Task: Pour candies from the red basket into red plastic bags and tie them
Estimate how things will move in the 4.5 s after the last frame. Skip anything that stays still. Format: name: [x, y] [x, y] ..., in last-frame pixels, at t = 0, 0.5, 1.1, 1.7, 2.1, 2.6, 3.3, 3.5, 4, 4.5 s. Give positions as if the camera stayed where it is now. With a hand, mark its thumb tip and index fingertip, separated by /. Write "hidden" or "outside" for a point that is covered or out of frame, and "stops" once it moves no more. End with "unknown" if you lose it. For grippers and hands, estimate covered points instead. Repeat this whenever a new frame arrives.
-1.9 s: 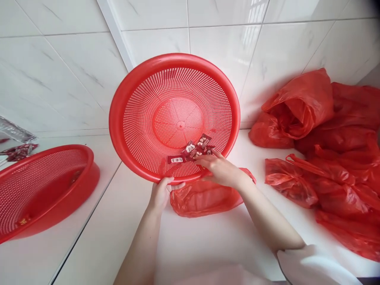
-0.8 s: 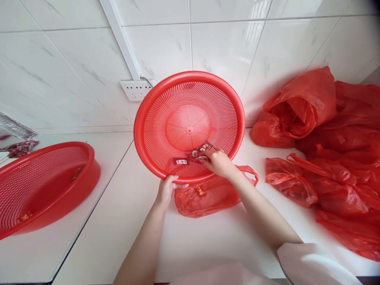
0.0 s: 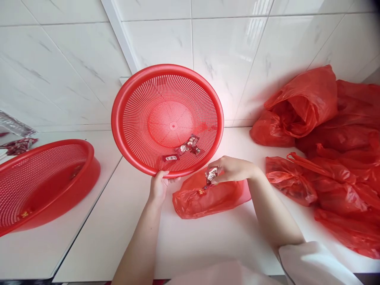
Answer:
red plastic basket: [168, 121] [169, 122] [173, 122] [171, 124] [175, 123] [187, 127] [196, 129] [189, 128] [180, 126] [170, 127]
dark red candy packet: [211, 174] [212, 177] [208, 188] [208, 188] [208, 188] [208, 188] hidden hidden hidden hidden
dark red candy packet: [197, 151] [197, 151] [200, 151] [208, 174] [210, 182] hidden hidden hidden hidden hidden
red candy packet with white label: [171, 158] [171, 158] [171, 158] [171, 158] [171, 158] [193, 167] [224, 189] stops
pair of dark red candy packets: [188, 145] [188, 145] [188, 145] [188, 145] [188, 145] [188, 145] [207, 154] [201, 165] [201, 168] [216, 194]
left hand: [170, 170]/[170, 163] [171, 170]/[172, 163] [173, 170]/[173, 164] [171, 168]/[172, 162] [174, 169]/[178, 166] [180, 172]/[186, 169] [184, 174]/[190, 171] [182, 173]/[189, 169] [176, 170]/[182, 170] [171, 168]/[174, 164]
right hand: [215, 182]/[211, 182] [216, 183]/[215, 184] [206, 158]/[202, 157] [208, 181]/[205, 182] [199, 168]/[194, 167] [201, 172]/[190, 170] [198, 162]/[204, 149] [192, 173]/[195, 161] [201, 173]/[198, 173] [213, 179]/[208, 178]

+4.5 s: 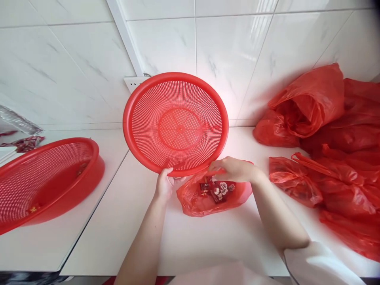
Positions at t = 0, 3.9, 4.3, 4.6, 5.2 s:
red plastic basket: [176, 125] [44, 188] stops
red plastic bag: [213, 194] [213, 194] [216, 191] [234, 192] [222, 219]
left hand: [174, 167]/[178, 163] [142, 177]/[140, 174] [187, 203]/[183, 211] [170, 170]/[171, 170] [220, 152]/[221, 165]
right hand: [216, 178]/[212, 177] [182, 165]/[176, 156] [252, 175]/[250, 158] [281, 139]/[278, 134] [231, 160]/[216, 151]

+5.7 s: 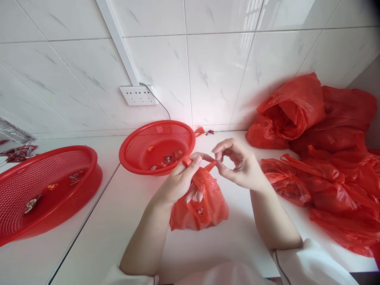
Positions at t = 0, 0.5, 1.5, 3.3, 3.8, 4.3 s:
red plastic bag: [199, 201] [199, 180] [202, 181] [228, 190] [221, 185] [215, 185]
left hand: [202, 157]/[214, 161] [203, 176]/[209, 178] [188, 158]/[189, 160] [203, 186]/[207, 164] [212, 192]/[215, 177] [209, 187]/[210, 188]
right hand: [218, 164]/[214, 155] [218, 166]/[214, 167] [214, 148]/[212, 148] [247, 146]/[252, 154] [222, 199]/[223, 185] [218, 190]/[217, 185]

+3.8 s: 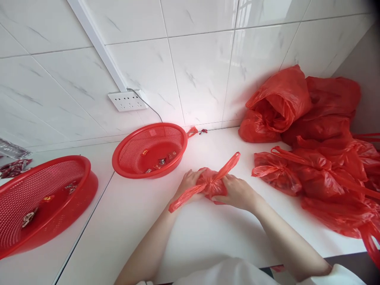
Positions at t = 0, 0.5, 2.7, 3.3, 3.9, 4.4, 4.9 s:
red plastic bag stuffed with spare bags: [280, 98] [280, 98] [278, 94] [225, 134] [216, 156] [211, 133] [211, 133]
red plastic bag: hidden hidden hidden hidden hidden [190, 137] [203, 150]
left hand: [206, 190]/[208, 176] [203, 186]/[204, 186] [199, 179]/[201, 181] [205, 173]/[209, 168] [207, 160]/[207, 146] unknown
right hand: [215, 197]/[216, 183] [212, 188]/[211, 183] [278, 111]/[277, 110] [256, 131]/[249, 128] [220, 155]/[214, 155] [217, 146]/[213, 142] [222, 135]/[216, 139]

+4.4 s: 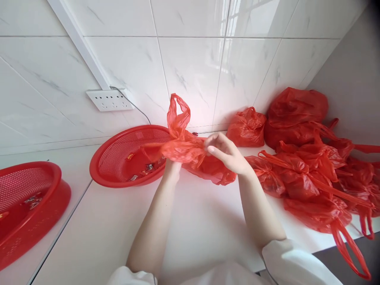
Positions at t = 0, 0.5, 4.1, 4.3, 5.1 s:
red plastic basket: [132, 156] [132, 156] [132, 156] [132, 156] [147, 141]
red plastic bag: [181, 142] [194, 157] hidden [182, 204] [175, 205]
right hand: [209, 152]/[205, 147] [214, 141]/[208, 144] unknown

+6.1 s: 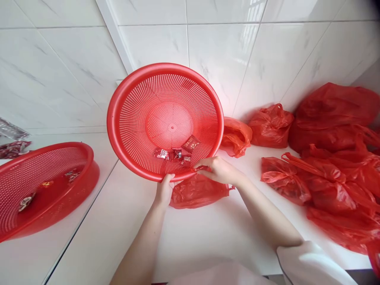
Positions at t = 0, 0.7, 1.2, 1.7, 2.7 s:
red plastic basket: [166, 123] [176, 125] [162, 124] [175, 125] [199, 126]
dark red candy packet: [178, 154] [178, 154] [178, 154] [188, 164] hidden
red and white candy packet: [162, 154] [162, 154] [162, 154] [162, 154] [180, 165]
right hand: [200, 172]/[193, 172] [196, 176]/[189, 171] [199, 172]/[196, 173] [195, 172]/[189, 162] [188, 177]/[181, 161]

